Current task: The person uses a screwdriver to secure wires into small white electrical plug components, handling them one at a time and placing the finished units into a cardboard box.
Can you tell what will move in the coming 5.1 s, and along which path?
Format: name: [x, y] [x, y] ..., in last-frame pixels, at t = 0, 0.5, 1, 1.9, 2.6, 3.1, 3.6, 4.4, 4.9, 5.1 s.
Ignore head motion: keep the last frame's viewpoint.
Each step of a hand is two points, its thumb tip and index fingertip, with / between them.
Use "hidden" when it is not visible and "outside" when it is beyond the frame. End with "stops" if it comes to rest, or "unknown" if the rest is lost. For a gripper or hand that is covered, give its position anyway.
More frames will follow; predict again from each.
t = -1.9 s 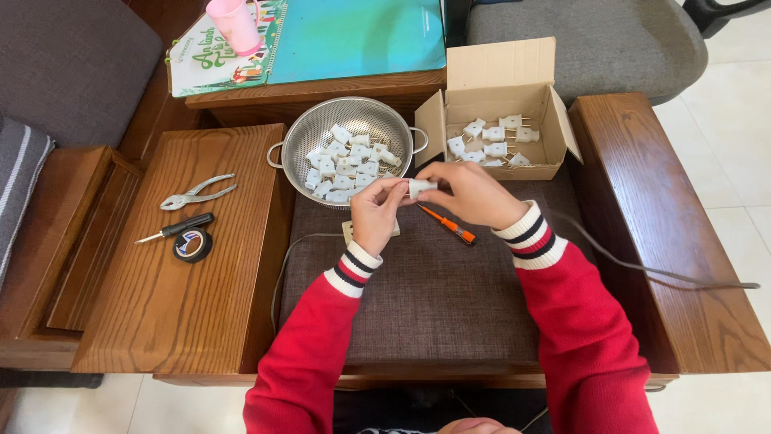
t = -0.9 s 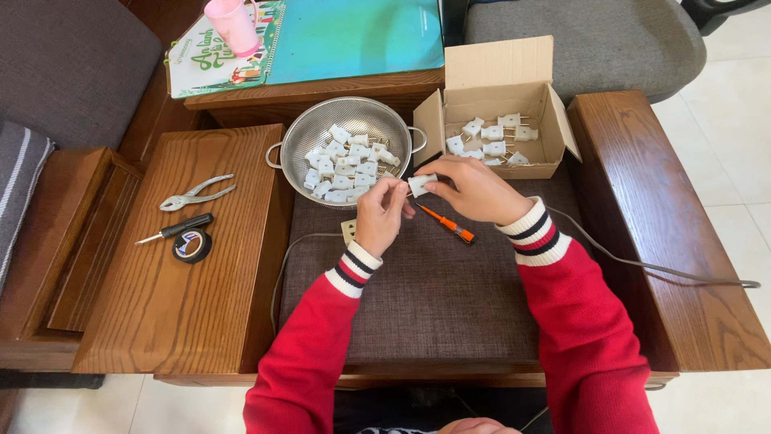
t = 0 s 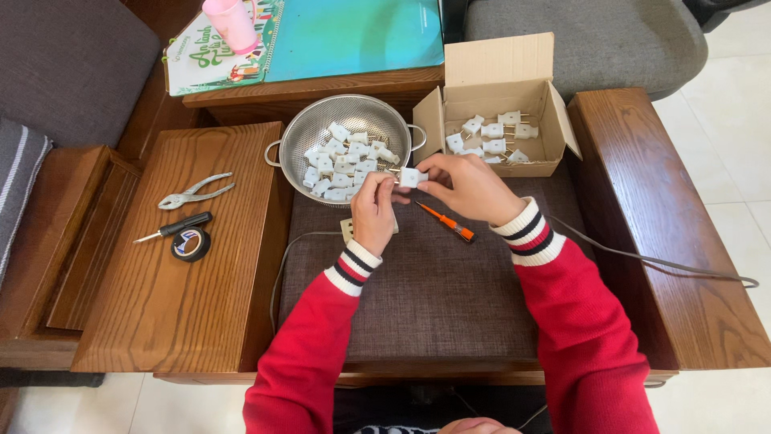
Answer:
white plug with grey cord: [411, 177] [415, 177] [414, 175] [416, 189] [420, 192] [425, 191] [366, 165] [260, 150] [394, 172] [413, 181]
left hand: [385, 177]/[395, 185] [397, 179]/[402, 173] [404, 181]/[393, 169] [425, 197]/[418, 192] [423, 198]/[423, 195] [428, 203]/[426, 199] [376, 170]/[373, 163] [272, 150]/[272, 136] [398, 178]/[407, 174] [410, 191]/[420, 176]
right hand: [425, 186]/[417, 174] [429, 185]/[425, 171] [426, 187]/[424, 173] [424, 176]/[423, 175] [418, 182]/[418, 180] [424, 172]/[425, 182] [418, 187]/[411, 184] [435, 157]/[446, 164] [408, 194]/[403, 162] [412, 194]/[405, 169]

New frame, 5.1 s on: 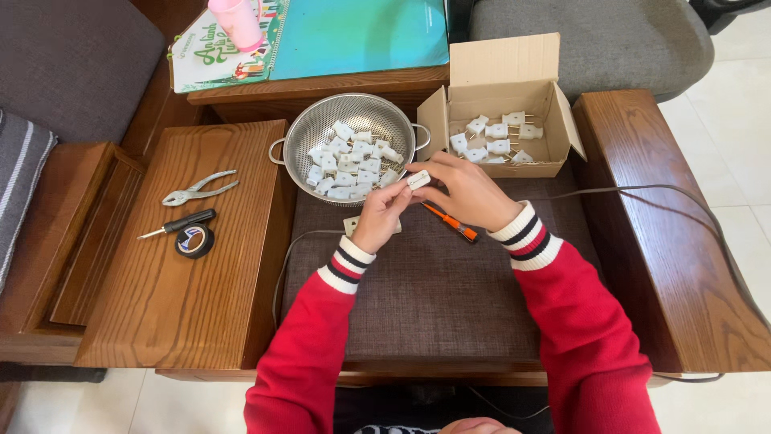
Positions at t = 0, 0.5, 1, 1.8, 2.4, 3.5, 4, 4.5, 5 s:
white plug with grey cord: [418, 180] [417, 167] [412, 182] [435, 221] [435, 221] [443, 221] [407, 174] [410, 175] [414, 172]
left hand: [415, 189]/[425, 174] [364, 171]/[378, 157] [374, 192]/[386, 148] [389, 206]/[400, 222] [394, 196]/[405, 212] [441, 231]/[442, 219] [404, 179]/[403, 169] [405, 182]/[403, 167] [412, 186]/[406, 164]
right hand: [417, 193]/[410, 167] [421, 180]/[417, 171] [418, 190]/[406, 166] [441, 192]/[427, 193] [465, 159]/[452, 171] [453, 227]/[452, 214] [420, 175]/[416, 158] [415, 179]/[418, 173] [424, 163]/[422, 175]

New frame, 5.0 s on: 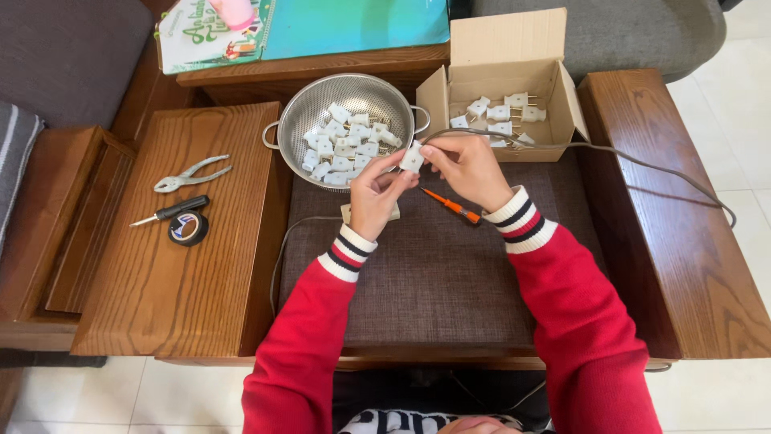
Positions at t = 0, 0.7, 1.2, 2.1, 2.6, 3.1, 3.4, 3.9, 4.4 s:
white plug with grey cord: [412, 158] [405, 162] [396, 157] [403, 164] [405, 167] [401, 176] [400, 177] [405, 179] [404, 182]
orange screwdriver: [453, 206] [453, 206] [445, 205] [448, 156] [448, 160] [441, 164] [441, 161] [451, 165] [461, 165]
left hand: [411, 173]/[405, 149] [407, 170]/[398, 152] [398, 167]/[386, 142] [406, 174]/[393, 145] [408, 176]/[398, 150] [392, 175]/[400, 151] [386, 174]/[399, 150] [403, 174]/[405, 156] [403, 173]/[406, 158]
right hand: [423, 148]/[421, 160] [421, 144]/[420, 158] [454, 214]/[461, 202] [458, 160]/[449, 153] [456, 164]/[446, 159] [453, 165]/[444, 165] [458, 163]/[444, 163] [455, 165]/[447, 165] [453, 168]/[446, 163]

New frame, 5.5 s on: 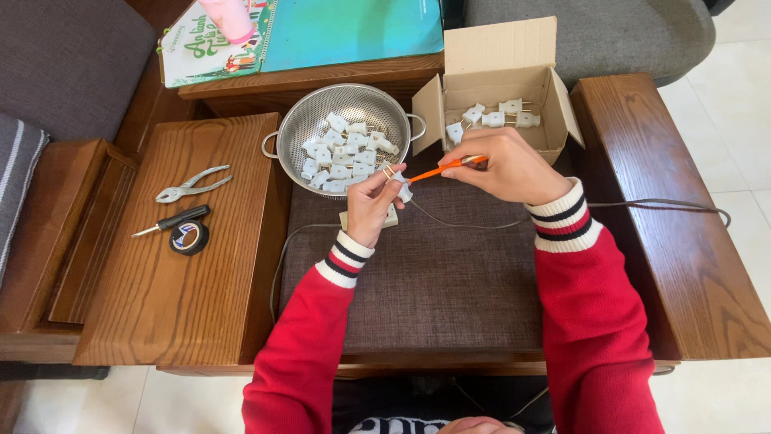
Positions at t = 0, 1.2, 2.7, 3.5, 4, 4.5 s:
white plug with grey cord: [401, 187] [400, 189] [415, 190] [418, 193] stops
orange screwdriver: [448, 166] [448, 168] [460, 179] [478, 188] [487, 194] [487, 194]
left hand: [400, 180]/[401, 163] [394, 182]/[400, 167] [415, 188]/[421, 168] [421, 192]/[424, 174] [424, 194]/[427, 177] [427, 199]/[423, 185]
right hand: [447, 171]/[442, 168] [446, 172]/[441, 168] [467, 182]/[460, 178] [471, 202]/[455, 218] [468, 407]/[590, 404] [634, 401]/[660, 400]

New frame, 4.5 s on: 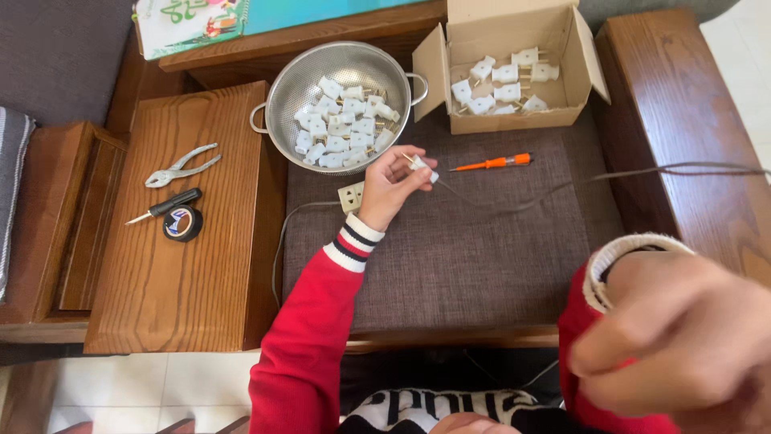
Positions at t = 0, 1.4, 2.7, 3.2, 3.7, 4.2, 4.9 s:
white plug with grey cord: [423, 169] [417, 151] [402, 149] [413, 155] [400, 143] [399, 146] [392, 154]
orange screwdriver: [495, 163] [495, 163] [495, 163] [495, 163] [471, 157] [444, 101] [449, 110]
left hand: [429, 172]/[424, 156] [415, 159]/[406, 131] [392, 152]/[394, 120] [403, 157]/[407, 125] [396, 152]/[395, 121] [399, 152]/[393, 130] [404, 155]/[393, 135]
right hand: [667, 424]/[696, 415] [427, 160]/[422, 144] [412, 130]/[408, 111] [427, 121]/[429, 133] [475, 167]/[484, 155] [451, 109]/[443, 98] [449, 116]/[444, 106]

